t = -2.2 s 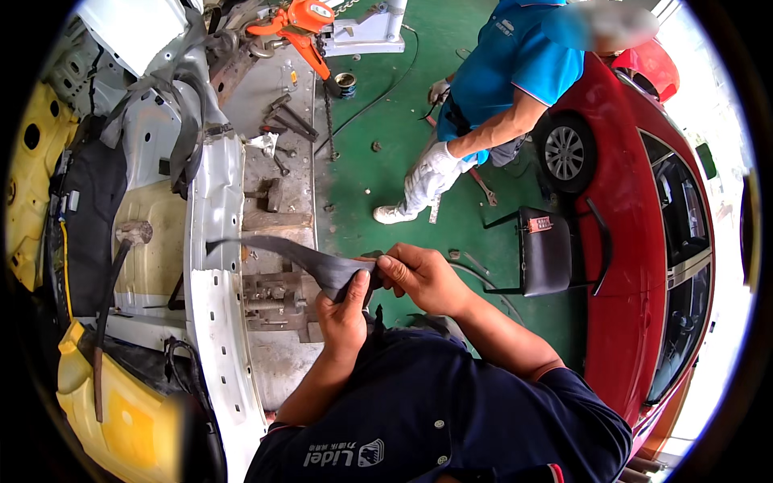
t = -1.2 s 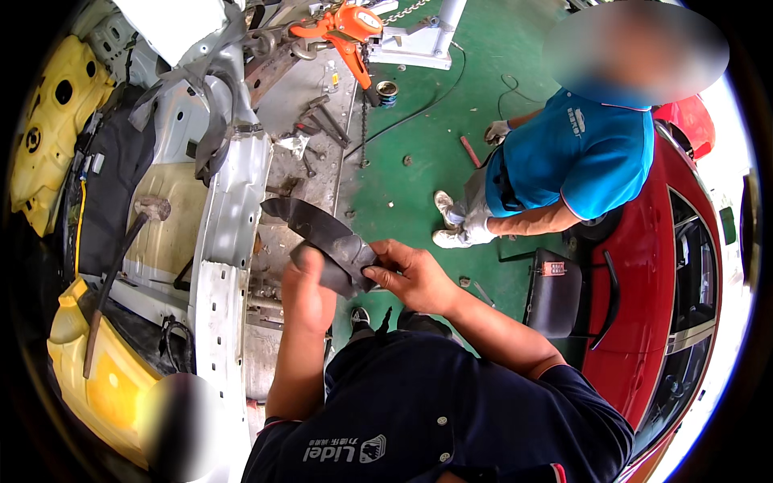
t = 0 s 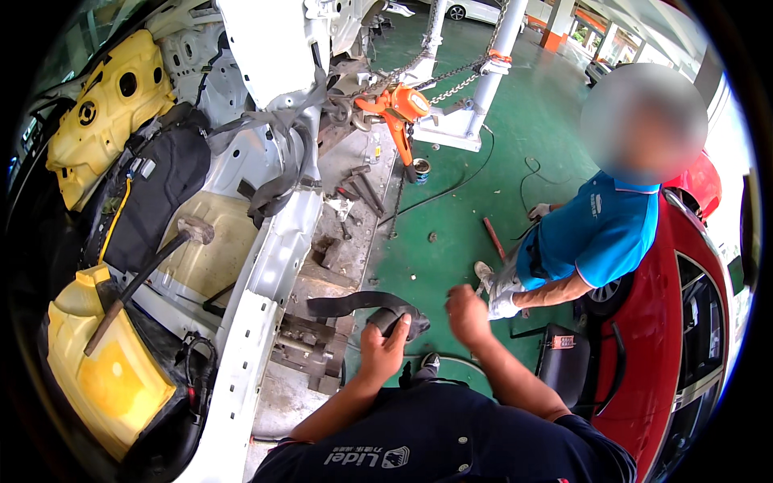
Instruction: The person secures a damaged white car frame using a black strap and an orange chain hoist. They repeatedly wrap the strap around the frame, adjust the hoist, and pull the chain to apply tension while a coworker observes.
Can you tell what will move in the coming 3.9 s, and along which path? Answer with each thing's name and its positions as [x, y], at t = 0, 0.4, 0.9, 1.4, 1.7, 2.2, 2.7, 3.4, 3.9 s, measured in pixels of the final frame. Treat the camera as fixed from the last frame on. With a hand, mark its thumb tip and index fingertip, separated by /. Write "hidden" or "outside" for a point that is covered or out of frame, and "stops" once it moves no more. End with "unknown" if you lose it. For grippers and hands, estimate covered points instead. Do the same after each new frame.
long black webbing strap: [386, 309] [377, 302] [404, 288] [406, 324] [420, 325] [445, 294] [441, 258] [410, 260] [386, 262]
left hand: [404, 316]/[405, 319] [361, 295]/[373, 284] [365, 295]/[385, 286] [281, 291]/[319, 281] [280, 286]/[323, 272] [460, 266]/[464, 268] [477, 266]/[482, 266] [437, 226]/[437, 240] [366, 377]/[367, 394]
right hand: [449, 301]/[450, 296] [425, 322]/[418, 295] [430, 287]/[423, 284] [518, 267]/[512, 255] [524, 295]/[519, 289] [452, 285]/[442, 280] [421, 214]/[394, 236] [386, 245]/[382, 252] [400, 185]/[398, 188]

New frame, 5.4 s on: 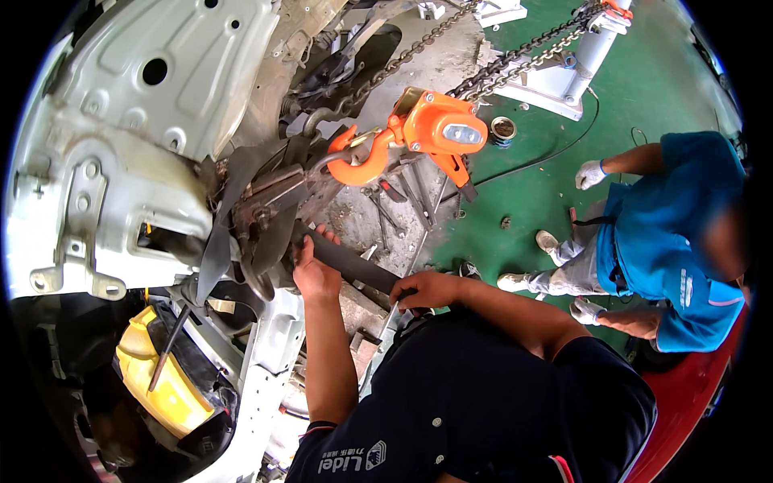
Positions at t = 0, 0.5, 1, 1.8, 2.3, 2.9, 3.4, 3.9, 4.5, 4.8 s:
long black webbing strap: [353, 266] [360, 270] [356, 264] [354, 257] [361, 250] [367, 222] [323, 232] [330, 218] [319, 221] [323, 221]
left hand: [305, 237]/[307, 227] [295, 233]/[305, 227] [293, 236]/[299, 237] [307, 224]/[307, 223] [306, 222]/[315, 219] [314, 206]/[312, 207] [315, 216]/[310, 214] [304, 216]/[300, 213] [307, 213]/[300, 218] [330, 218]/[316, 230]
right hand: [402, 308]/[395, 306] [402, 302]/[396, 304] [399, 297]/[393, 298] [395, 291]/[381, 288] [307, 135]/[297, 141] [326, 123]/[314, 124] [323, 163]/[311, 173] [316, 168]/[307, 177] stops

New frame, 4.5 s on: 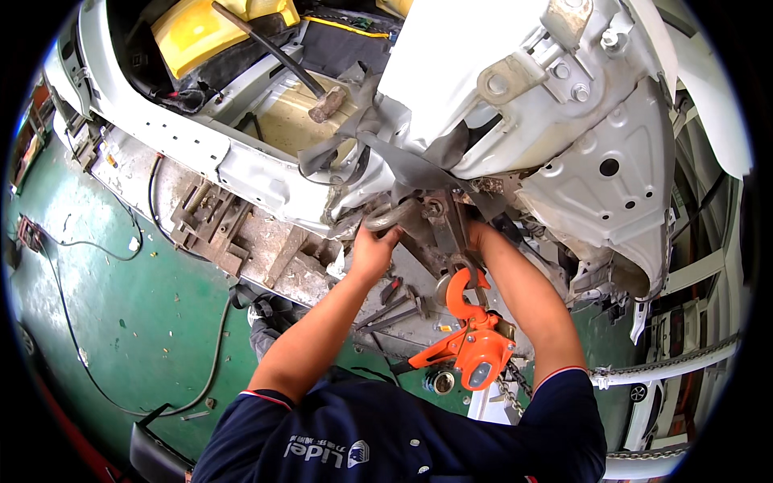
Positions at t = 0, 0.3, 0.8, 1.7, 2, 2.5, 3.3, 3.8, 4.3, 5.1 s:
long black webbing strap: [385, 234] [386, 239] [379, 238] [376, 241] [385, 237] [376, 237] [379, 239] [377, 239] [370, 240] [372, 243]
left hand: [399, 228]/[391, 216] [394, 250]/[381, 235] [395, 238]/[392, 232] [391, 235]/[385, 233] [394, 230]/[388, 217] [388, 231]/[387, 226] [396, 238]/[390, 225] [392, 239]/[388, 225] [389, 245]/[380, 229] [380, 248]/[373, 235]
right hand: [432, 235]/[422, 224] [434, 235]/[424, 225] [439, 236]/[428, 227] [444, 233]/[434, 223] [452, 237]/[443, 226] [447, 224]/[439, 218] [446, 233]/[445, 213] [445, 237]/[443, 222] [455, 236]/[447, 229] [496, 242]/[494, 230]

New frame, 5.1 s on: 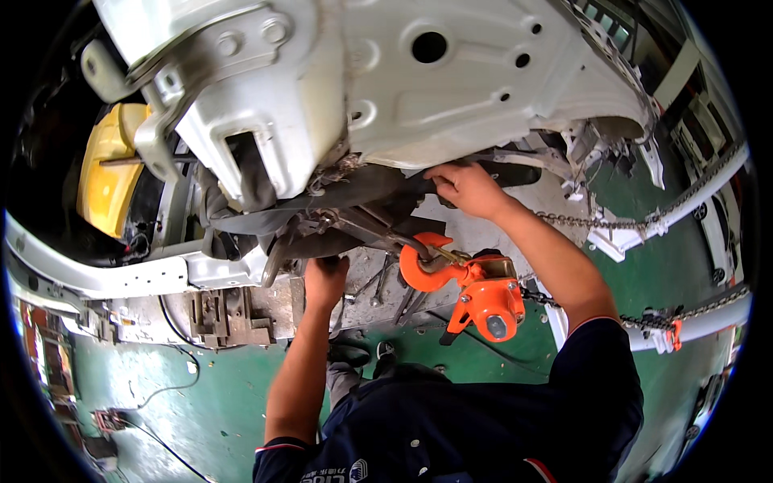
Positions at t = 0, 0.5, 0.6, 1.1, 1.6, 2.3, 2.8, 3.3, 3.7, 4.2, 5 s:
long black webbing strap: [329, 263] [402, 197] [400, 197] [381, 198] [345, 305] [341, 330] [328, 297] [342, 326] [245, 342] [215, 345] [294, 313]
left hand: [345, 258]/[334, 251] [346, 247]/[344, 232] [355, 239]/[355, 225] [361, 219]/[358, 207] [340, 245]/[333, 235] [353, 256]/[355, 260] [277, 316]/[272, 337] [305, 337]/[294, 357] [176, 463]/[179, 464] [141, 442]/[149, 445] [91, 405]/[120, 414]
right hand: [439, 185]/[431, 175] [433, 194]/[424, 183] [423, 200]/[414, 190] [401, 205]/[389, 200] [382, 326]/[369, 319] [324, 386]/[333, 377] [315, 339]/[321, 351] [336, 419]/[337, 418] [310, 358]/[311, 358] [286, 384]/[290, 384] [267, 413]/[279, 404]

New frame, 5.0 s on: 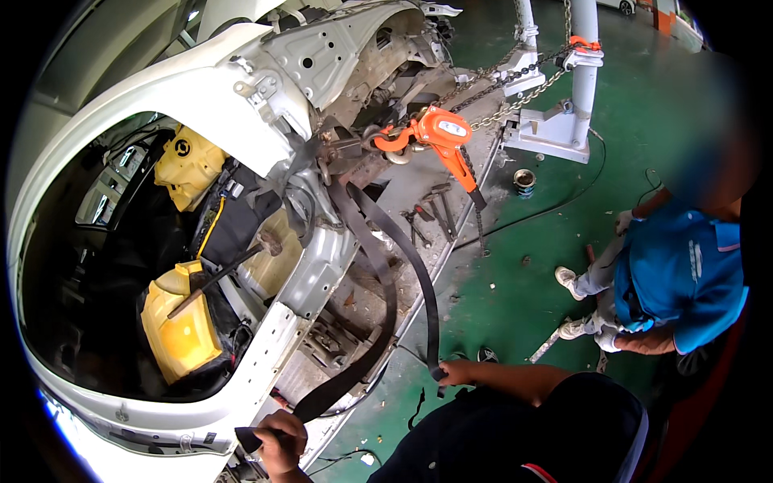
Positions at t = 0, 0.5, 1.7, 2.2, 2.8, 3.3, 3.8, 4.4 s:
long black webbing strap: [368, 242] [370, 219] [335, 157] [351, 173] [354, 180] [349, 172] [295, 267] [315, 270]
left hand: [254, 432]/[294, 431] [335, 378]/[368, 366] [261, 134]/[278, 130] [285, 120]/[300, 113] [219, 220]/[222, 219] [238, 321]/[240, 323] [317, 346]/[320, 341] [358, 337]/[363, 331]
right hand: [439, 386]/[442, 373] [399, 343]/[379, 321] [327, 167]/[330, 166] [315, 130]/[323, 131] [335, 224]/[339, 206] [381, 217]/[396, 199] [397, 285]/[404, 290] [483, 386]/[490, 381]

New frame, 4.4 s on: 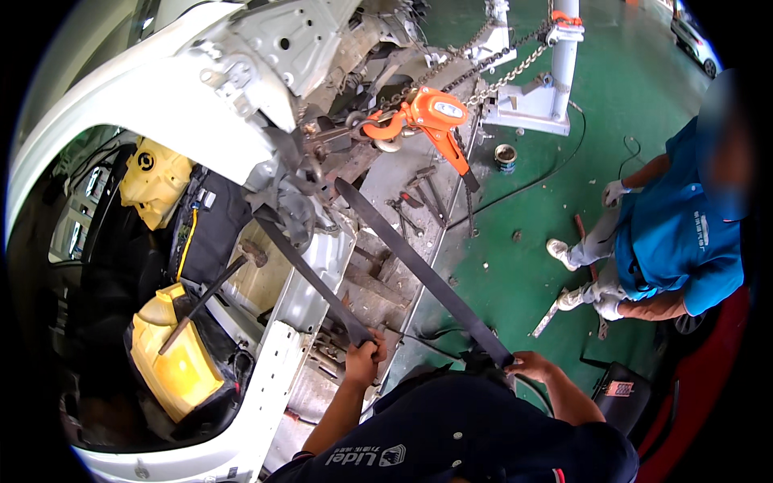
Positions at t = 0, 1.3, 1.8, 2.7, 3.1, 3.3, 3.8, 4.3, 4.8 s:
long black webbing strap: [312, 280] [278, 297] [294, 282] [302, 277] [291, 301] [302, 308] [322, 295] [358, 299] [328, 308]
left hand: [374, 347]/[378, 339] [307, 376]/[323, 394] [323, 342]/[344, 353] [336, 330]/[355, 340] [347, 394]/[365, 406] [373, 417]/[377, 421] [372, 394]/[390, 401] [391, 396]/[403, 380] [350, 386]/[377, 357]
right hand: [505, 372]/[509, 364] [348, 287]/[348, 278] [322, 176]/[325, 169] [370, 252]/[386, 229] [356, 241]/[351, 247] [347, 235]/[340, 242] [370, 348]/[382, 333] [387, 376]/[393, 369] [364, 396]/[363, 383]

